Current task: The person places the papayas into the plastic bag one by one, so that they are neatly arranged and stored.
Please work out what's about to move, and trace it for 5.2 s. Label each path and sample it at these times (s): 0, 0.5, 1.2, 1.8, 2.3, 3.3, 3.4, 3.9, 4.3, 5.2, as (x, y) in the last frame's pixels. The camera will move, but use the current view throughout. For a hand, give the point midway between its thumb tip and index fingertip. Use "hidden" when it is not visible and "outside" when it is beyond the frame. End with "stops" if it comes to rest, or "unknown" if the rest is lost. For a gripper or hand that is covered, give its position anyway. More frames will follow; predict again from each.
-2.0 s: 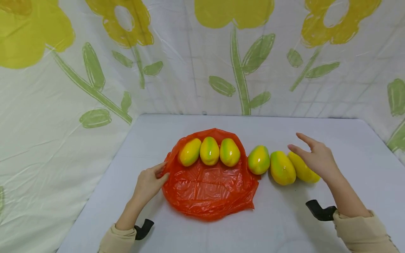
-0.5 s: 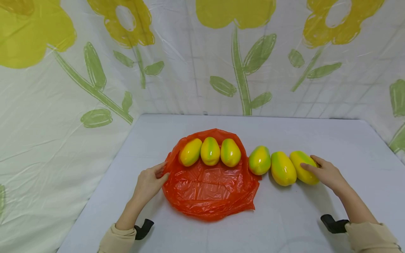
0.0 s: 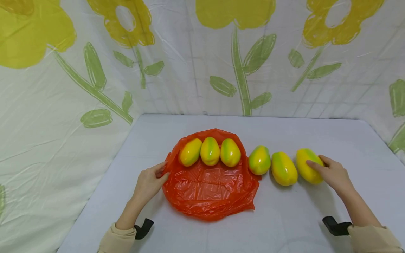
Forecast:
yellow-green papaya: (310, 167) (306, 162) (298, 156) (273, 164) (250, 171) (206, 182) (203, 182) (191, 184) (191, 183) (186, 182)

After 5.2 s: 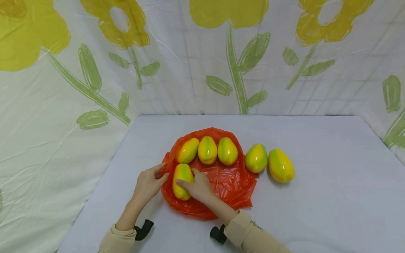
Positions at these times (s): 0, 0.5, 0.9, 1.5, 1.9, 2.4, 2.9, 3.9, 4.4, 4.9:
right hand: (182, 175) (190, 171) (205, 165) (246, 155) (267, 151) (275, 154) (275, 158) (276, 162) (280, 159) (276, 153)

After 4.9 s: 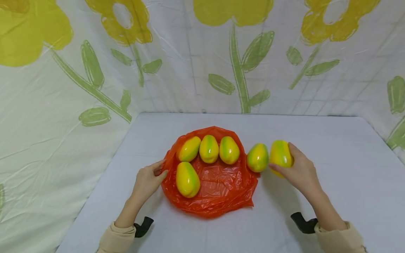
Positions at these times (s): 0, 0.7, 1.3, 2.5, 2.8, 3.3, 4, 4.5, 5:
yellow-green papaya: (281, 158) (258, 160) (235, 168) (210, 181) (207, 180) stops
right hand: (278, 154) (254, 155) (231, 164) (206, 175) (202, 175) (200, 174) (200, 173) (205, 169) (215, 162)

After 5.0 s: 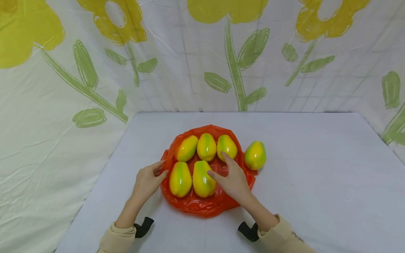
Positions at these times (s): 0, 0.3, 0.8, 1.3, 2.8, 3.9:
right hand: (213, 161) (218, 159) (250, 146) (254, 150) (254, 151) (256, 147)

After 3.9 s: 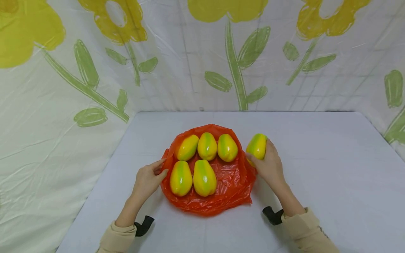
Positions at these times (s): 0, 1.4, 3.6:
yellow-green papaya: (256, 149) (241, 158) hidden
right hand: (257, 146) (238, 155) unknown

